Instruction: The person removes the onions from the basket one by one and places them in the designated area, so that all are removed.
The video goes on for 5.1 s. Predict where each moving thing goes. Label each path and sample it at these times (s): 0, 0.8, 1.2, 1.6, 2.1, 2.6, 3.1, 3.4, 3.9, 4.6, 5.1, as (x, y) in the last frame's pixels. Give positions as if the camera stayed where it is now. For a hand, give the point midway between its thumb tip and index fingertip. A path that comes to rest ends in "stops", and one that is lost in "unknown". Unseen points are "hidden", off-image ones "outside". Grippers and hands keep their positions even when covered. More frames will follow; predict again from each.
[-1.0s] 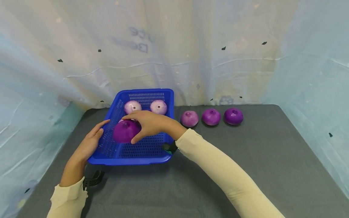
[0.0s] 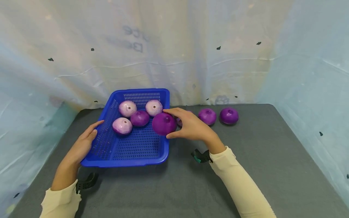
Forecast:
large dark purple onion: (164, 124) (187, 112) (197, 106) (206, 104) (227, 98) (243, 100) (249, 105) (251, 109) (249, 113) stops
right hand: (162, 124) (186, 112) (195, 108) (206, 104) (227, 98) (242, 99) (249, 103) (251, 108) (249, 112) (249, 112) (252, 103)

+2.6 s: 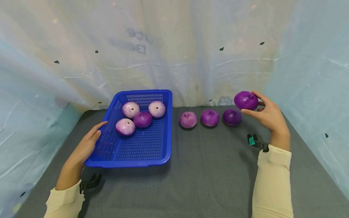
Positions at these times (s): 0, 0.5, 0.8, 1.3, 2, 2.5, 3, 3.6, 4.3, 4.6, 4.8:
large dark purple onion: (246, 101) (253, 106) (255, 110) (253, 115) (253, 116) stops
right hand: (246, 100) (253, 104) (255, 109) (253, 114) (253, 114) (256, 105) (255, 102) (241, 101) (214, 102) (192, 107) (178, 109)

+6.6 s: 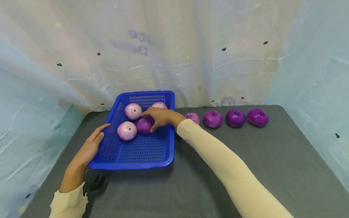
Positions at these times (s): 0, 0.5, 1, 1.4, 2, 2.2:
round purple onion: (146, 125) (146, 129) (148, 134) (146, 133) (140, 123) (140, 120)
right hand: (143, 125) (143, 131) (145, 135) (143, 134) (136, 123) (136, 120)

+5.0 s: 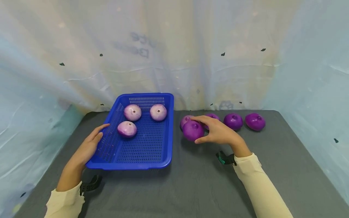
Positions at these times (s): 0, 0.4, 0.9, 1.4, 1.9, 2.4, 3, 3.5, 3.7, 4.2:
round purple onion: (193, 131) (192, 135) (191, 138) (189, 143) stops
right hand: (190, 130) (190, 135) (189, 138) (187, 143) (188, 144) (188, 144) (188, 143) (178, 129) (167, 119) (156, 115)

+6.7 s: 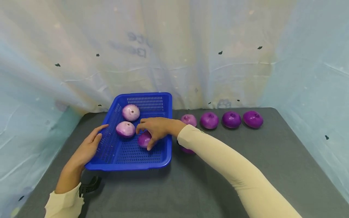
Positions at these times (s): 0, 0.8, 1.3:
purple onion with pale root end: (146, 140) (142, 152) (136, 143)
right hand: (140, 142) (139, 152) (133, 142)

